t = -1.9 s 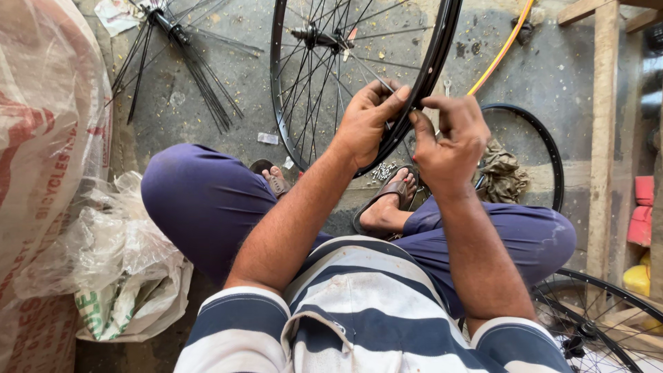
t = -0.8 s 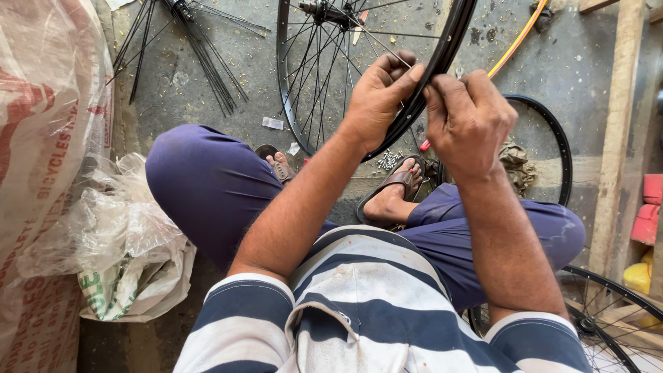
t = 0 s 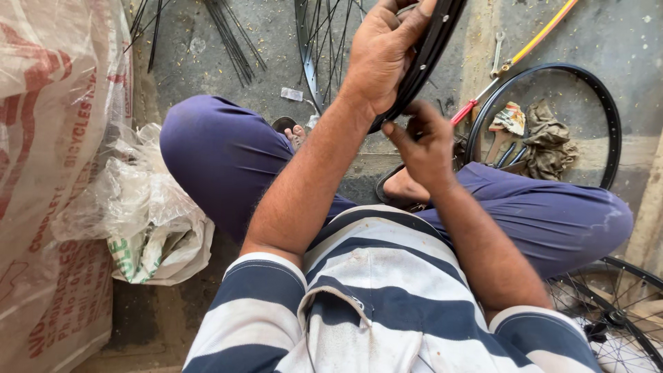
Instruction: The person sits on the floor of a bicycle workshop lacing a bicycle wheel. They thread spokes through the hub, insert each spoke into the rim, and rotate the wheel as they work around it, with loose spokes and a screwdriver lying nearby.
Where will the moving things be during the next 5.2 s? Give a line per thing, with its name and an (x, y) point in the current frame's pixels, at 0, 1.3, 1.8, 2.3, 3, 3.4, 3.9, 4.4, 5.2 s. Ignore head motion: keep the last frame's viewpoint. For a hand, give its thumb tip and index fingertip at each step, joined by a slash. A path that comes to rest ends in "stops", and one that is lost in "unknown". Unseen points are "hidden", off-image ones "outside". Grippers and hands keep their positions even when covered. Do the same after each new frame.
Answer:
black spoked bicycle wheel: (368, 36) (366, 46) outside outside outside outside outside outside outside
left hand: (424, 3)/outside (408, 12)/(414, 18) (428, 17)/outside (441, 14)/outside (460, 13)/outside (437, 9)/(435, 17) (359, 13)/(352, 14) (373, 4)/(374, 22) (395, 29)/(371, 9)
right hand: (384, 124)/(396, 112) (354, 135)/(355, 128) (420, 109)/(428, 98) outside outside outside outside outside outside

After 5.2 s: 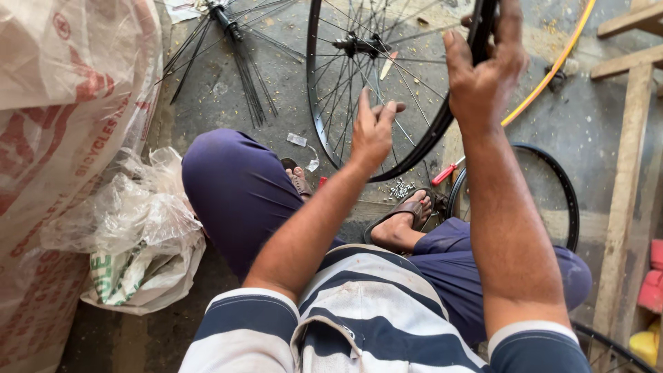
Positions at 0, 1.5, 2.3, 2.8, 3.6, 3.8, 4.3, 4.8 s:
black spoked bicycle wheel: (392, 57) (388, 65) (371, 95) (371, 116) (372, 46) (368, 46) (369, 48) (367, 55)
left hand: (393, 100)/(374, 83) (413, 120)/(412, 115) (394, 110)/(394, 97) (387, 118)/(388, 110) (390, 114)/(387, 100) (386, 115)/(383, 100) (393, 111)/(389, 96) (396, 107)/(391, 102)
right hand: (450, 32)/outside (427, 140)/(433, 132) (439, 145)/(451, 131) (387, 203)/(381, 195) (396, 144)/(398, 142) (436, 111)/(435, 115) (412, 56)/(424, 53) (415, 53)/(426, 51)

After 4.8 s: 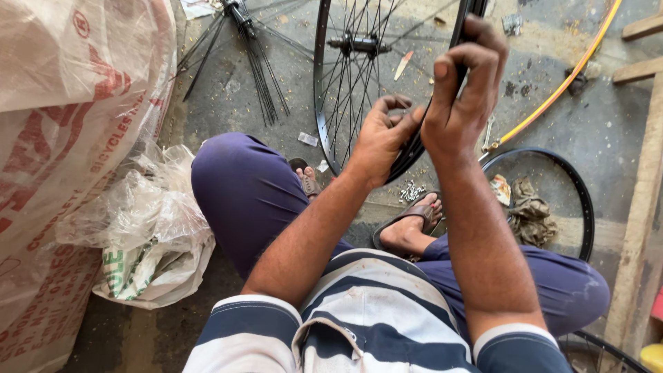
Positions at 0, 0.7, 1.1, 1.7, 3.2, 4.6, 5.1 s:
black spoked bicycle wheel: (388, 57) (389, 61) (387, 61) (393, 76) (393, 67) (395, 67) (370, 136)
left hand: (415, 111)/(410, 104) (399, 117)/(395, 114) (418, 125)/(418, 129) (424, 126)/(424, 119) (418, 124)/(420, 116) (412, 118)/(420, 113) (400, 130)/(405, 116)
right hand: (442, 58)/(453, 55) (463, 32)/(472, 42) (472, 19)/(482, 17) (441, 158)/(448, 151) (436, 146)/(446, 137) (436, 145)/(441, 133) (422, 133)/(430, 124)

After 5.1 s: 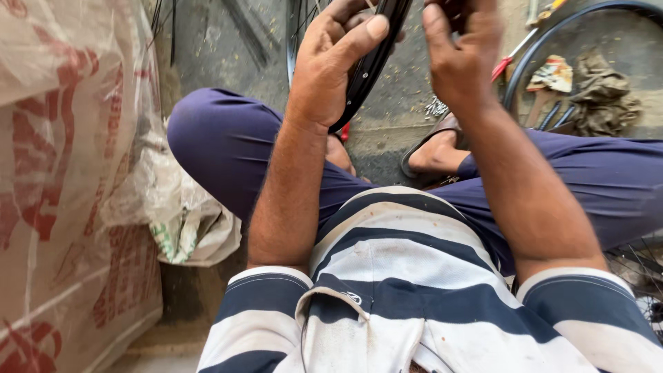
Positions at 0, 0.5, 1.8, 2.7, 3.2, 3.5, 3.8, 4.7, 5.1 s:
black spoked bicycle wheel: (347, 41) outside outside outside outside outside outside outside outside
left hand: (381, 21)/outside outside outside outside outside outside outside (527, 15)/outside (585, 192)/(635, 149)
right hand: (425, 20)/(434, 5) (335, 129)/(331, 118) unknown

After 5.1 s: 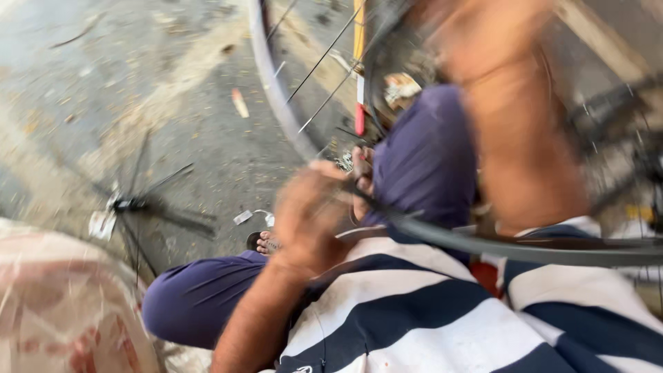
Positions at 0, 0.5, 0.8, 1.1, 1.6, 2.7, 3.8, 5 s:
black spoked bicycle wheel: (466, 93) (629, 199) (621, 190) (556, 119) stops
bare black wheel rim: (435, 73) (435, 73) (435, 73) (435, 73) (435, 73) outside (184, 141) (157, 141)
left hand: (373, 219)/(351, 194) (294, 178)/(284, 173) (294, 179)/(285, 174) (293, 178)/(286, 174) (296, 185)/(289, 179) (301, 177)/(294, 171) (276, 171)/(270, 159) (232, 171)/(220, 157)
right hand: outside outside/(659, 146) (605, 179)/(599, 171) (661, 189)/(642, 184) (531, 129)/(543, 120) outside (274, 155)/(275, 153) (309, 230)/(298, 200)

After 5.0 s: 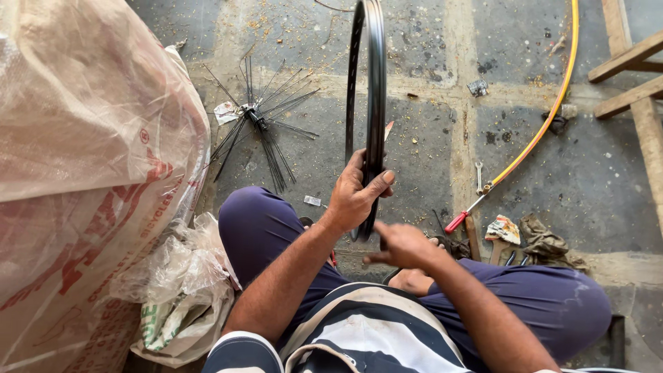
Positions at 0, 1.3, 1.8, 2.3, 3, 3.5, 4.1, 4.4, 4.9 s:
bare black wheel rim: (366, 114) (335, 52) (322, 63) (311, 72) (386, 67) (419, 161) (382, 150) stops
left hand: (389, 174)/(383, 158) (313, 95)/(301, 94) unknown
right hand: (367, 260)/(377, 233) (430, 161)/(451, 140) (441, 130)/(439, 128) (408, 117)/(407, 115) (522, 233)/(536, 231) (560, 196)/(574, 191) (478, 172)/(487, 167) (460, 173)/(470, 167) (440, 181)/(449, 175)

